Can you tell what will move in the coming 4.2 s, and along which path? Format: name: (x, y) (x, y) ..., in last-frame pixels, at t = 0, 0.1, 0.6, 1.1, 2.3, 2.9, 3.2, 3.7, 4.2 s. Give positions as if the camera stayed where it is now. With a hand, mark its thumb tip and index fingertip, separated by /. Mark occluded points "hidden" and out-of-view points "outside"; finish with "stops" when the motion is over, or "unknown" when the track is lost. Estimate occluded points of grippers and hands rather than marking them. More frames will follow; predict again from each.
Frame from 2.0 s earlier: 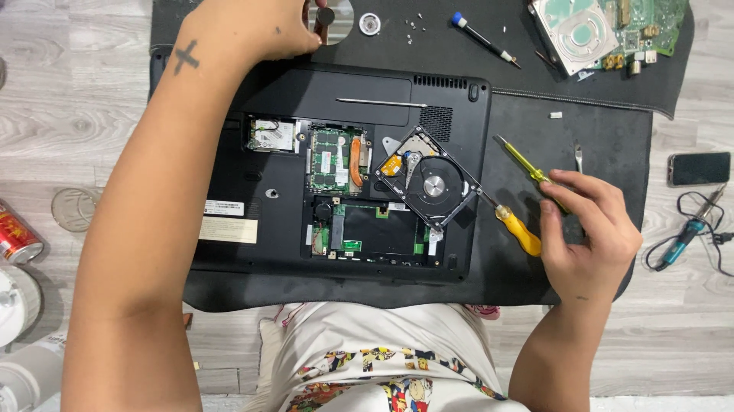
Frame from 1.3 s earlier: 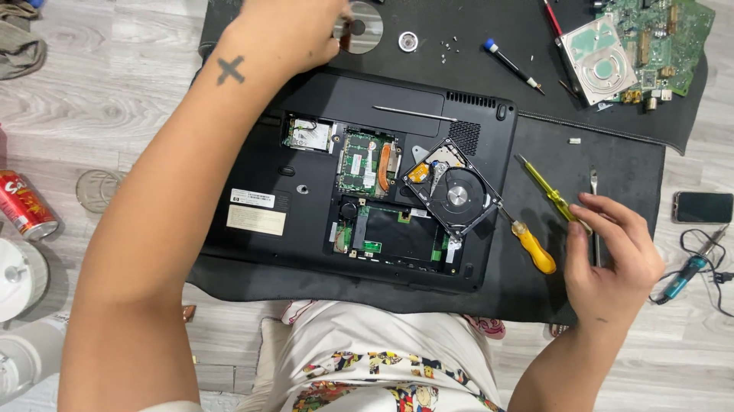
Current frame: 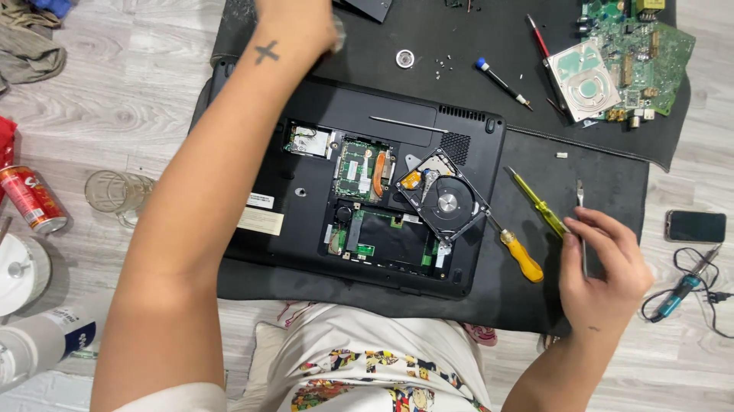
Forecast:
shiny hard drive platter: (333, 34) (311, 32) (280, 40) (271, 17) (413, 286) (418, 305) (425, 305) (437, 306) (448, 308)
left hand: (332, 36)/(324, 37) (306, 35)/(294, 31) (278, 50)/(258, 36) outside (385, 303)/(421, 263) (411, 324)/(434, 299) (416, 311)/(432, 308) (413, 311)/(409, 335) (435, 310)/(453, 314)
right hand: (569, 238)/(572, 223) (575, 241)/(579, 225) (551, 231)/(552, 216) (525, 246)/(519, 233) (455, 348)/(465, 348) (426, 353)/(409, 335) (419, 353)/(401, 331) (413, 352)/(406, 322) (413, 348)/(410, 327)

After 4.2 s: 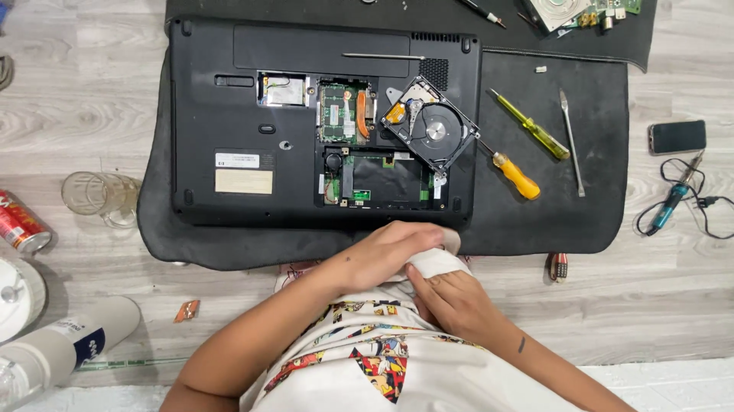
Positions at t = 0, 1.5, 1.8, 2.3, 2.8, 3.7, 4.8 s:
shiny hard drive platter: (444, 240) (440, 170) (454, 139) (438, 126) stops
left hand: (431, 236)/(450, 246) (407, 155)/(439, 137) (403, 157)/(410, 97) (403, 157)/(409, 109) (410, 162)/(415, 114) (398, 131)/(400, 101) (404, 126)/(403, 113)
right hand: (416, 291)/(409, 267) (426, 192)/(468, 130) (446, 171)/(491, 87) (439, 161)/(457, 84) (436, 162)/(456, 93) (439, 160)/(456, 97) (433, 156)/(448, 92)

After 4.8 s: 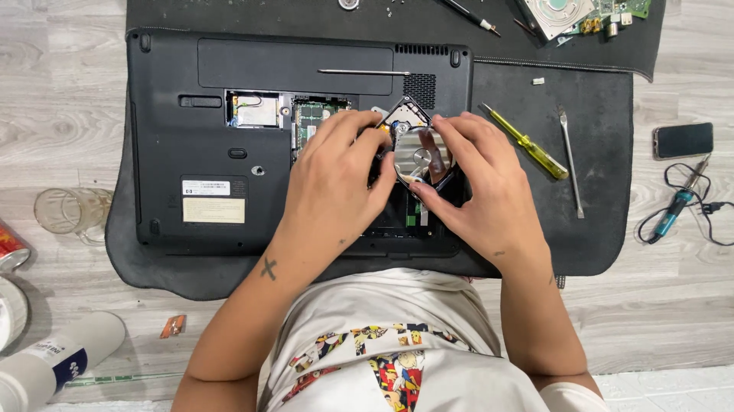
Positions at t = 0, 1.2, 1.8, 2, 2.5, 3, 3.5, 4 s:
shiny hard drive platter: (421, 157) (436, 166) (440, 170) (438, 170) (431, 163) (424, 162) stops
left hand: (385, 158)/(384, 145) (401, 192)/(403, 162) (390, 152)/(391, 101) (389, 150)/(392, 113) stops
right hand: (419, 187)/(433, 122) (426, 195)/(441, 135) (435, 206)/(447, 133) (437, 202)/(446, 135) (431, 199)/(435, 130) (431, 198)/(440, 129) (429, 199)/(437, 132) (437, 187)/(424, 168)

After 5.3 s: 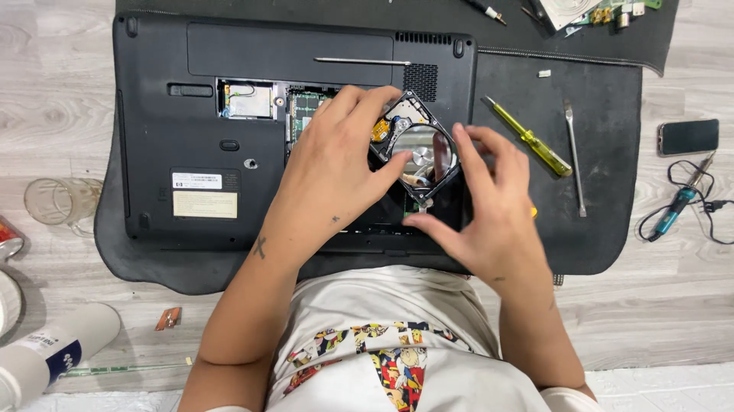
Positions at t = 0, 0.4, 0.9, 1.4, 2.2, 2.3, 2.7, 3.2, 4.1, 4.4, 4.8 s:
thin metal spacer ring: outside outside outside outside outside outside (430, 147) (425, 152) stops
left hand: (400, 155)/(397, 94) (392, 170)/(389, 122) (346, 103)/(343, 69) outside outside (351, 6)/outside (417, 158)/(431, 134) (414, 159)/(426, 145) (412, 149)/(415, 147) outside outside
right hand: (407, 217)/(454, 129) (442, 203)/(456, 118) (447, 202)/(454, 147) (476, 205)/(479, 176) (479, 200)/(482, 170) (498, 192)/(503, 167) (472, 182)/(475, 157) (451, 185)/(452, 158) (446, 171)/(436, 154) (440, 183)/(437, 158) (457, 183)/(452, 161)

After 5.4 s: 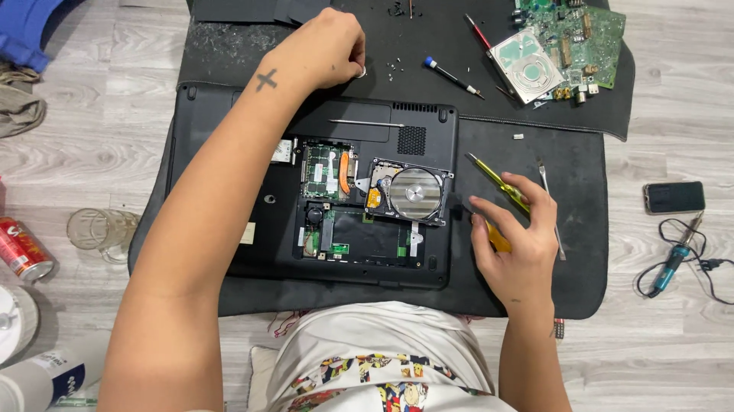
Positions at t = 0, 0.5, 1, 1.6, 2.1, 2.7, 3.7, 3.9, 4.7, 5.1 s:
round metal spindle clamp: (361, 71) (354, 70) (354, 75) (392, 127) (430, 178) (416, 187) stops
left hand: (350, 68)/(351, 66) (328, 42)/(331, 29) (283, 179)/(289, 167) (289, 231)/(291, 217) (310, 226)/(310, 216) (332, 225)/(334, 213) (381, 243)/(391, 236) (396, 257)/(403, 251) (413, 215)/(408, 199) (414, 202)/(412, 177)
right hand: (476, 220)/(473, 203) (477, 212)/(473, 195) (365, 79)/(333, 41) (355, 72)/(336, 61) (437, 189)/(434, 173) (418, 200)/(420, 176) (417, 255)/(418, 247) (414, 268)/(414, 261) (442, 217)/(445, 210) (436, 207)/(436, 199)

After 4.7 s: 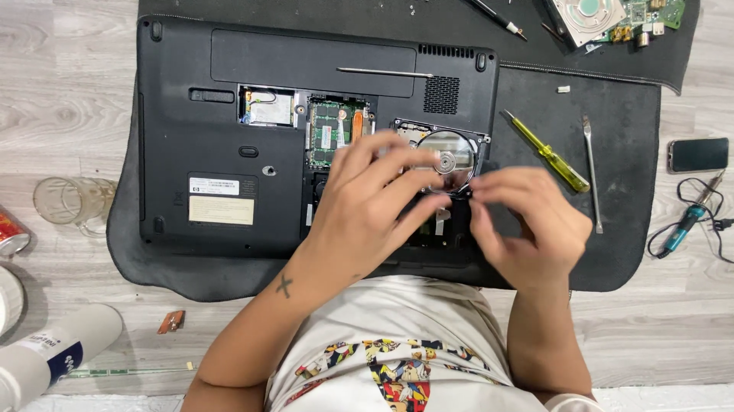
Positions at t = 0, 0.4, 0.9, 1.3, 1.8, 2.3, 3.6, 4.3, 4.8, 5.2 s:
orange-yellow handled screwdriver: hidden hidden hidden hidden hidden hidden (516, 198) (562, 188) (564, 129) (515, 148)
left hand: (441, 199)/(436, 180) (439, 179)/(439, 148) (439, 177)/(438, 150) (437, 176)/(440, 150) stops
right hand: (473, 199)/(480, 192) (464, 185)/(467, 177) (460, 185)/(462, 177) (459, 186)/(462, 179) (459, 175)/(464, 161) (450, 167)/(451, 153) (533, 202)/(537, 181) (571, 202)/(605, 185) (619, 133)/(629, 90) (525, 142)/(573, 89)

